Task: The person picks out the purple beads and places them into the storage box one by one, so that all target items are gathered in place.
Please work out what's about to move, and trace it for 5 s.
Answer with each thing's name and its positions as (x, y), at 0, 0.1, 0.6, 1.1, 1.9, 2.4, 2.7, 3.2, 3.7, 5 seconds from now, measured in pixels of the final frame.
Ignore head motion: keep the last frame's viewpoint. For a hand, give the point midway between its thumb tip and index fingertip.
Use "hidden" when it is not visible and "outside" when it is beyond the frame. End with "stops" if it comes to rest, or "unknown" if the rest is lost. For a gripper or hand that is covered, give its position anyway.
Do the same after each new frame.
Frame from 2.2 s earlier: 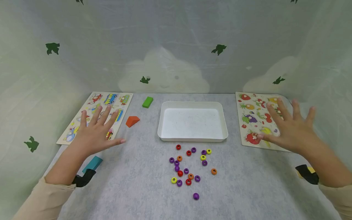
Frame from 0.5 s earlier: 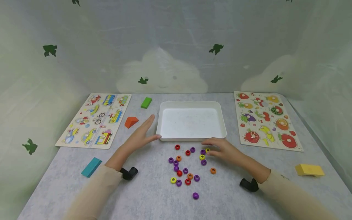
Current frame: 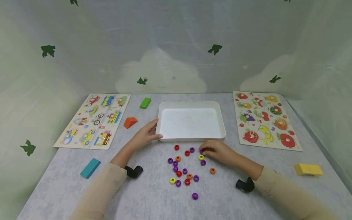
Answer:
purple bead: (202, 152) (202, 150) (199, 123) stops
purple bead: (192, 150) (192, 150) (192, 150) (192, 150) (192, 150) (191, 147) (199, 128) (202, 129) stops
purple bead: (203, 163) (203, 163) (203, 163) (203, 163) (203, 163) (203, 163) (203, 163) (203, 163) (203, 163) (202, 127)
right hand: (196, 151) (196, 149) (194, 123) (193, 125) (186, 148) (186, 146) (193, 129) (196, 130) (196, 145) (197, 128)

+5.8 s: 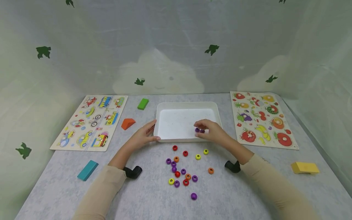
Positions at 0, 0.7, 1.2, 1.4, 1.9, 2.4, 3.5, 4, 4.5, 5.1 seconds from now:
purple bead: (195, 178) (195, 178) (194, 168) (198, 145) (201, 126) stops
purple bead: (194, 196) (194, 196) (194, 196) (194, 196) (194, 196) (194, 196) (194, 196) (197, 135) (199, 125) (200, 124)
right hand: (190, 132) (188, 178) (189, 168) (192, 144) (194, 125) (193, 127) (187, 196) (192, 137) (192, 125) (185, 139)

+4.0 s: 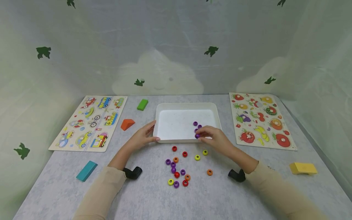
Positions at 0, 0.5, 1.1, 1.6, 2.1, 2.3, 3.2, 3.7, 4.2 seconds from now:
purple bead: (197, 136) (198, 125) (201, 124) stops
purple bead: (183, 172) (183, 172) (183, 172) (183, 172) (184, 156) (190, 134) (193, 129) stops
right hand: (192, 137) (192, 126) (184, 139) (176, 170) (178, 156) (185, 135) (184, 129) (173, 160) (166, 166)

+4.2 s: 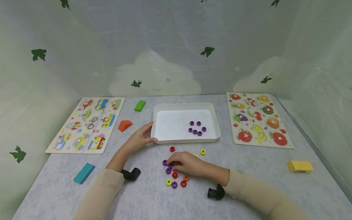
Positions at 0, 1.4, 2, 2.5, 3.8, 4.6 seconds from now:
purple bead: (171, 166) (196, 127) stops
purple bead: (165, 163) (165, 163) (165, 163) (166, 164) (193, 127) (194, 127)
right hand: (164, 166) (187, 126) (162, 157) (159, 163) (187, 126) (162, 169)

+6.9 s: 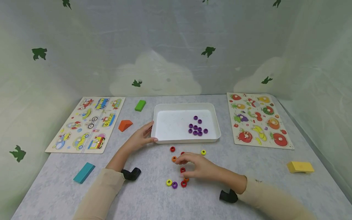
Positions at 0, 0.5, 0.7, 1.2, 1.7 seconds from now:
purple bead: (175, 185) (175, 185) (175, 185) (175, 178) (194, 124)
right hand: (173, 169) (170, 186) (169, 187) (169, 178) (187, 126)

